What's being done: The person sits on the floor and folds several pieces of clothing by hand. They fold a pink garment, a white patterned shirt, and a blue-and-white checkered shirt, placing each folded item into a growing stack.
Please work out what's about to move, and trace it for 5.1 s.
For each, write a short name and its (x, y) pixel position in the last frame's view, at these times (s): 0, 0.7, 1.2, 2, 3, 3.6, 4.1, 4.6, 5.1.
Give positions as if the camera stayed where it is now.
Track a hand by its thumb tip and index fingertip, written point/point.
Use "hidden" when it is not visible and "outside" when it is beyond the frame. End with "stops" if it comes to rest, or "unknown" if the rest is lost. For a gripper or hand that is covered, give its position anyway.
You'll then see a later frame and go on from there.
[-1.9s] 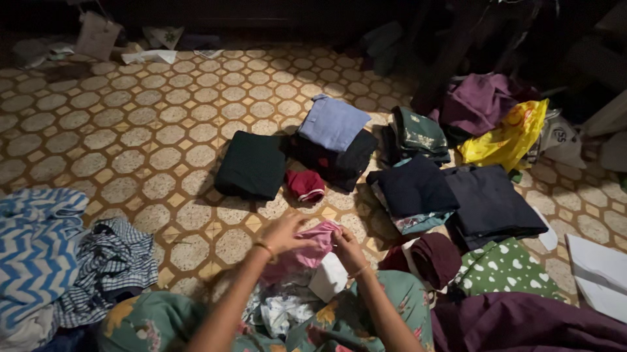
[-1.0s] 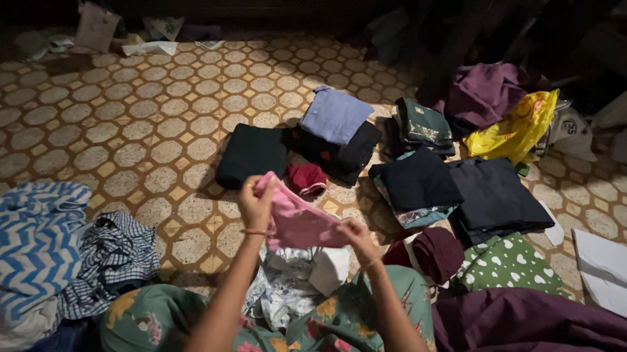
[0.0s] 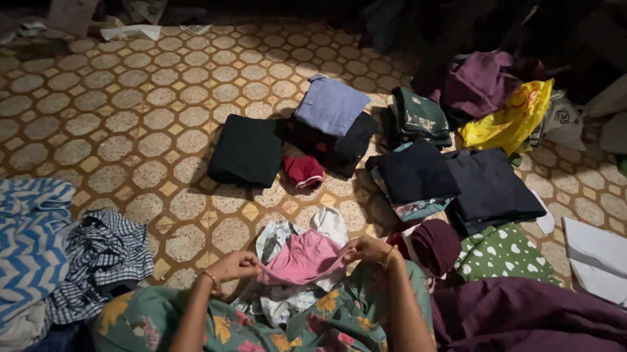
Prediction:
pink underwear: (304, 258) (313, 240) (312, 241) (317, 238) (311, 170) (317, 166) (315, 163) (308, 158) (304, 165)
white patterned shirt: (292, 291) (292, 291) (292, 291) (292, 291) (292, 291) (292, 291) (292, 291) (292, 291) (308, 253)
left hand: (261, 268)/(260, 268) (312, 235)/(308, 227) (310, 241)/(304, 235) (329, 221)/(319, 196) (304, 171)/(300, 167) (311, 168)/(298, 165) (328, 187)/(325, 169) (319, 185)/(311, 165) (270, 237)/(263, 228)
right hand: (346, 260)/(339, 257) (337, 219)/(337, 216) (340, 217)/(341, 214) (321, 233)/(320, 220) (342, 209)/(350, 202) (342, 208)/(346, 203) (343, 209)/(347, 205) (339, 210)/(343, 206) (325, 237)/(326, 233)

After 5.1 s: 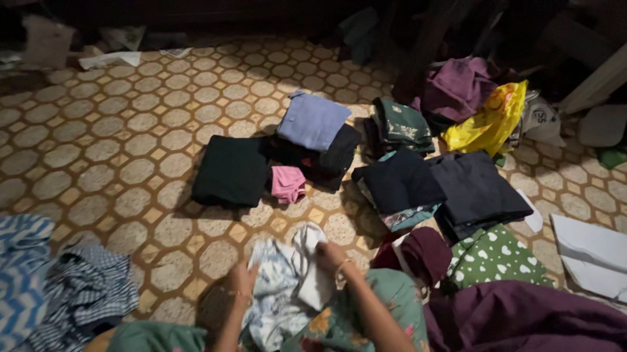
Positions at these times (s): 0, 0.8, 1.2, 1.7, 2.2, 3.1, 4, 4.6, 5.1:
white patterned shirt: (286, 284) (302, 250) (298, 252) (282, 247) (231, 232) (275, 261) (268, 261) (282, 267) (280, 266)
left hand: (259, 260)/(251, 252) (269, 238)/(279, 237) (248, 237)/(258, 233) (233, 222)/(247, 216) (209, 260)/(214, 219) (234, 273)/(229, 270) (238, 313)/(236, 301) (250, 271)/(233, 265) (256, 279)/(255, 273)
right hand: (315, 255)/(316, 251) (303, 266)/(307, 263) (349, 231)/(345, 233) (356, 228)/(334, 218) (330, 242)/(303, 238) (309, 262)/(313, 261) (317, 267)/(320, 257) (320, 259)/(325, 257) (303, 269)/(307, 267)

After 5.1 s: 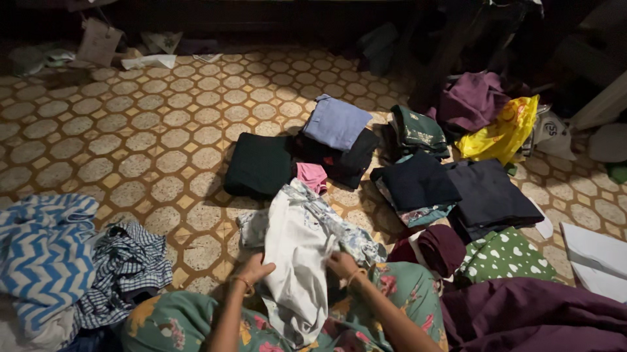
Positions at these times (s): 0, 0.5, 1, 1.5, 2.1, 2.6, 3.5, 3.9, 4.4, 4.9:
white patterned shirt: (299, 254) (301, 249) (309, 266) (311, 268) (304, 271) (303, 274) (306, 274) (305, 275) (305, 272) (312, 267)
left hand: (276, 264)/(275, 259) (233, 231)/(233, 226) (306, 301)/(303, 295) (291, 233)/(284, 240) (265, 242)/(265, 234) (269, 244)/(264, 242) (274, 242)/(268, 244) (273, 242)/(270, 244) (275, 244)/(280, 237) (296, 253)/(300, 247)
right hand: (321, 257)/(324, 256) (374, 220)/(374, 216) (344, 265)/(344, 263) (331, 245)/(337, 243) (347, 232)/(343, 230) (345, 243)/(346, 239) (350, 235)/(351, 238) (350, 235)/(352, 236) (349, 235)/(351, 236) (347, 242)/(346, 231)

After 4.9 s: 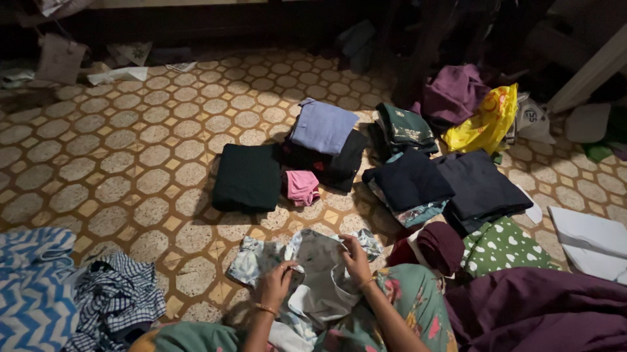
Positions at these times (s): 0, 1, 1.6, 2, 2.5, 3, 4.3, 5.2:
white patterned shirt: (310, 281) (298, 294) (300, 298) (300, 304) (295, 313) (291, 318) (328, 291) (334, 298)
left hand: (291, 268)/(295, 262) (297, 261)/(291, 257) (294, 263)/(291, 260) (292, 263)/(290, 260) (293, 258)/(291, 254) (280, 260)/(273, 258) (324, 254)/(323, 247) (326, 265)/(327, 246)
right hand: (342, 250)/(340, 239) (307, 257)/(308, 255) (304, 260)/(305, 256) (301, 265)/(301, 258) (303, 257)/(304, 252) (294, 255)/(296, 247) (334, 250)/(335, 247) (331, 266)/(335, 256)

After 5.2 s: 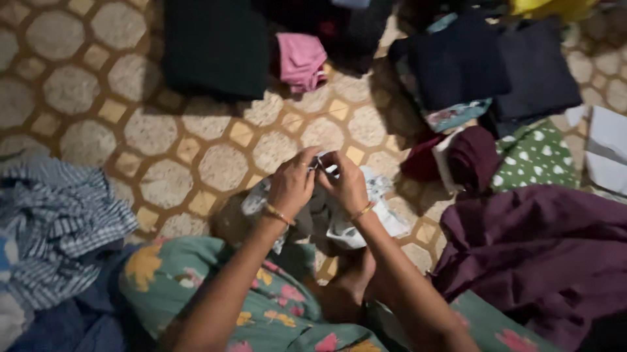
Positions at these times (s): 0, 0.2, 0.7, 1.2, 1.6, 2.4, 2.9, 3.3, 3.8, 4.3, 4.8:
white patterned shirt: (321, 210) (310, 222) (309, 223) (311, 219) (308, 214) (300, 211) (305, 205) (313, 213) (308, 208) (354, 188) (413, 191)
left hand: (313, 170)/(316, 147) (300, 173)/(310, 155) (300, 170)/(301, 156) (295, 161)/(289, 155) (289, 159)/(276, 152) (287, 159)/(283, 162) (280, 150)/(278, 155) (297, 192)/(279, 211) (291, 181)/(280, 184) (305, 188)/(297, 183) (322, 178)/(322, 168)
right hand: (319, 171)/(325, 160) (309, 176)/(311, 165) (308, 168)/(310, 164) (299, 160)/(301, 155) (299, 163)/(300, 158) (296, 170)/(291, 165) (341, 185)/(332, 173) (352, 196)/(349, 187) (323, 180)/(318, 161) (409, 121)/(405, 109) (589, 133)/(594, 109)

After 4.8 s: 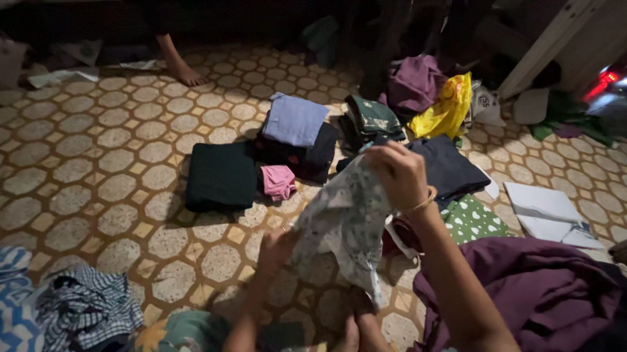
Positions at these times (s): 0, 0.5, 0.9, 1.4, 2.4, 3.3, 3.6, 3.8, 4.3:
white patterned shirt: (343, 220) (326, 222) (326, 246) (295, 249) (298, 241) (299, 249) (298, 249) (299, 252) (302, 247)
left hand: (297, 236)/(297, 229) (231, 179)/(231, 161) (227, 158)/(222, 156) (306, 326)/(300, 310) (292, 218)/(274, 204) (307, 324)/(304, 303) (307, 271)/(299, 269) (299, 245)/(296, 240) (296, 247)/(294, 246)
right hand: (376, 159)/(369, 150) (434, 143)/(435, 138) (418, 145)/(422, 141) (322, 302)/(316, 291) (313, 211)/(318, 195) (336, 303)/(340, 302) (322, 266)/(328, 265) (310, 239)/(315, 234) (319, 241)/(320, 236)

